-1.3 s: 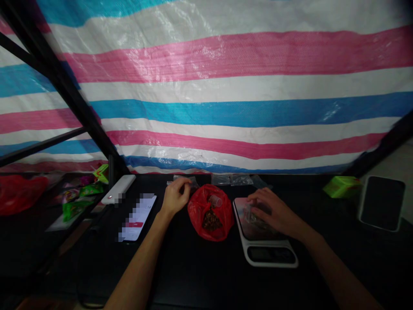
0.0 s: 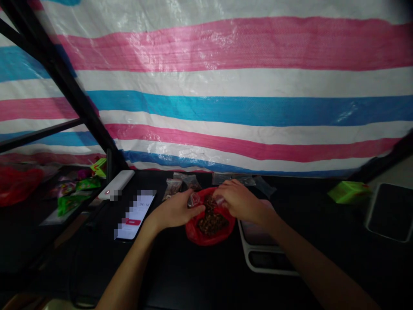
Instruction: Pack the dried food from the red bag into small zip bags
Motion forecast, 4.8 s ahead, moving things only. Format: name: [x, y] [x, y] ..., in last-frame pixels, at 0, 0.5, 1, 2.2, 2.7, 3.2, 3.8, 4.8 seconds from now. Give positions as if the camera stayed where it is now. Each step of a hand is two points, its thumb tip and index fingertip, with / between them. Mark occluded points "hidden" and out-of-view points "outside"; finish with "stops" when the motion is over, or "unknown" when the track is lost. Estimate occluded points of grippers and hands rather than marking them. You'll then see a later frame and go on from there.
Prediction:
small clear zip bag: [194, 200] [195, 199] [191, 193] [203, 197] [201, 193] [207, 197] [258, 217] [261, 219]
small clear scoop cup: [219, 201] [223, 215] hidden [216, 193] [217, 181] [216, 195] [215, 213] [215, 213]
left hand: [202, 208]/[199, 202] [194, 209]/[199, 201] [196, 201]/[200, 197] [213, 199]/[211, 197] [211, 192]/[208, 190] [199, 185]/[209, 178] [198, 184]/[206, 186] [185, 181]/[192, 190]
right hand: [223, 206]/[215, 204] [228, 218]/[217, 212] [225, 217]/[212, 209] [217, 199]/[208, 190] [219, 189]/[210, 181] [204, 210]/[200, 184] [267, 221]/[257, 204] [272, 186]/[266, 184]

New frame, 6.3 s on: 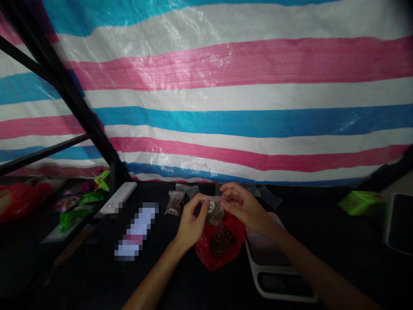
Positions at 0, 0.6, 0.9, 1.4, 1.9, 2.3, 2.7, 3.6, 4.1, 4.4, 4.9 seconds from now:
small clear zip bag: [215, 211] [219, 210] [220, 212] [221, 212] [221, 215] [185, 192] [187, 198] [180, 200] stops
small clear zip bag: [252, 191] [252, 191] [252, 191] [252, 191] [252, 191] [252, 191] [244, 197] [249, 202] [213, 208] [208, 214] [204, 222]
left hand: [209, 201]/[213, 206] [209, 203]/[213, 208] [211, 204]/[214, 209] [214, 207]/[216, 208] [217, 208]/[217, 211] [176, 184]/[177, 186] [180, 191]/[182, 186] [199, 203]/[205, 205] [231, 241]/[218, 189] [220, 217]/[219, 198] [212, 241]/[211, 219]
right hand: [220, 204]/[219, 192] [226, 198]/[224, 191] [224, 199]/[218, 194] [226, 205]/[220, 197] [221, 206]/[216, 200] [235, 193]/[229, 189] [248, 198]/[239, 191] [251, 200]/[246, 205] [227, 216]/[222, 220] [225, 215]/[220, 217] [223, 234]/[216, 226]

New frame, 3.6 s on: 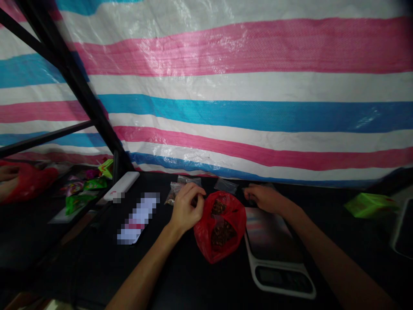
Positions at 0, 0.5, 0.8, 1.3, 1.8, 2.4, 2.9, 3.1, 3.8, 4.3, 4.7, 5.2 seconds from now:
red plastic bag of dried food: [219, 226] [219, 226] [219, 226] [219, 226] [224, 216] [223, 215] [220, 211] [220, 213] [225, 217] stops
small clear zip bag: [252, 198] [216, 199] [211, 205] [206, 213] [198, 193] [199, 206] [197, 207] [198, 207] [208, 194] [215, 208] [216, 204] [201, 196]
small clear scoop cup: [219, 221] [220, 220] [221, 220] [222, 218] [224, 218] [226, 216] [227, 211] [227, 209] [228, 199] [218, 207] [219, 202] [225, 199]
left hand: [201, 195]/[207, 197] [232, 234]/[222, 183] [222, 209]/[222, 191] [213, 233]/[213, 212] [200, 210]/[208, 193] [210, 200]/[210, 195] [204, 199]/[207, 195] [207, 200]/[208, 194] [212, 202]/[211, 185] [223, 214]/[220, 194] [224, 211]/[221, 197] [204, 193]/[200, 193]
right hand: [253, 197]/[249, 201] [229, 209]/[224, 213] [228, 208]/[223, 210] [224, 227]/[217, 219] [246, 215]/[242, 210] [230, 218]/[222, 211] [224, 218]/[215, 211] [219, 220]/[215, 209] [232, 207]/[227, 197] [223, 212]/[211, 203] [223, 209]/[212, 200] [228, 205]/[220, 191]

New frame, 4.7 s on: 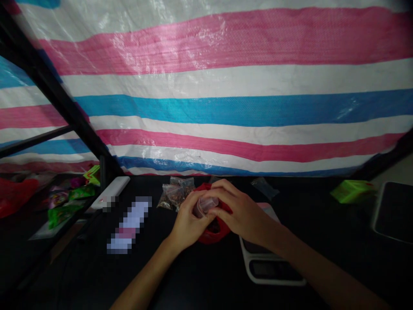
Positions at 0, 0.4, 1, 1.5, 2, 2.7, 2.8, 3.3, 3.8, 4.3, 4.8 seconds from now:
red plastic bag of dried food: [214, 223] [214, 223] [214, 223] [211, 216] [212, 214] [209, 222] [209, 222] [209, 222] [209, 222] [209, 212] [210, 211]
small clear zip bag: [202, 208] [185, 200] [197, 216] [191, 207] [188, 206] [200, 212] [200, 211] [192, 207] [194, 212] [189, 209] [189, 209]
small clear scoop cup: [209, 203] [216, 198] [214, 217] [211, 220] [213, 212] [205, 206] [205, 205] [210, 194] [211, 210] stops
left hand: [215, 211]/[212, 197] [195, 194]/[191, 195] [203, 237]/[205, 213] [195, 220]/[198, 206] [204, 209]/[198, 202] [209, 212]/[209, 202] [212, 212]/[210, 200] [205, 203]/[200, 207] [202, 213]/[193, 209] [194, 205]/[193, 202] [196, 208]/[195, 205]
right hand: [214, 210]/[202, 201] [219, 204]/[210, 191] [223, 217]/[209, 213] [216, 224]/[211, 216] [211, 219]/[206, 211] [211, 210]/[198, 200] [213, 209]/[195, 198] [211, 200]/[208, 191] [216, 214]/[212, 212] [216, 216]/[213, 210] [216, 215]/[210, 209]

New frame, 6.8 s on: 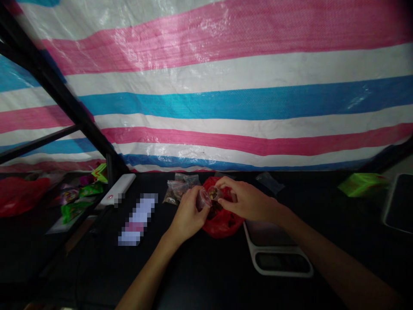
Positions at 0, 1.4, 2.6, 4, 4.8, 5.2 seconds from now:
small clear zip bag: [203, 200] [203, 202] [198, 203] [203, 203] [205, 207] [196, 206]
small clear scoop cup: [215, 194] [228, 201] [220, 206] [217, 196] [212, 200] [219, 212]
left hand: [207, 204]/[210, 194] [210, 204]/[207, 203] [209, 207]/[204, 204] [208, 201]/[208, 200] [214, 204]/[212, 205] [203, 202]/[198, 203]
right hand: [221, 201]/[216, 192] [237, 203]/[232, 198] [225, 209]/[218, 204] [222, 202]/[216, 195] [216, 206]/[208, 200] [225, 215]/[217, 213]

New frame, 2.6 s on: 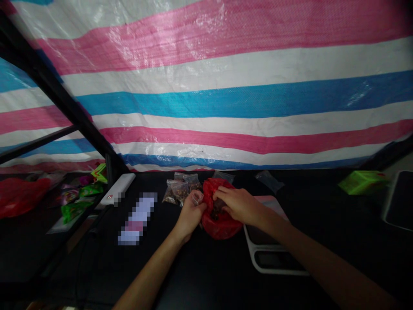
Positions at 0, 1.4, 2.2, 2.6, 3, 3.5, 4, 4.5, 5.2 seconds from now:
red plastic bag of dried food: [221, 211] [218, 215] [218, 215] [218, 215] [218, 215] [218, 201] [217, 201] [220, 203] [222, 210]
small clear zip bag: [197, 201] [202, 201] [204, 204] [195, 204] [198, 202] [188, 206] [191, 204] [194, 204] [198, 198]
small clear scoop cup: [219, 204] [216, 194] [210, 198] [218, 210] [216, 203] [213, 220] [218, 204] [217, 206] [218, 194]
left hand: [208, 205]/[203, 202] [207, 199]/[207, 198] [213, 202]/[211, 203] [202, 200]/[197, 201] [204, 208]/[203, 201] [203, 206]/[196, 204] [200, 211]/[198, 202] [203, 207]/[199, 200] [207, 196]/[204, 196]
right hand: [224, 206]/[217, 202] [220, 200]/[214, 192] [214, 204]/[207, 198] [224, 213]/[216, 211] [220, 206]/[213, 202] [218, 226]/[210, 217] [223, 209]/[217, 205] [219, 211]/[214, 205] [223, 203]/[216, 194]

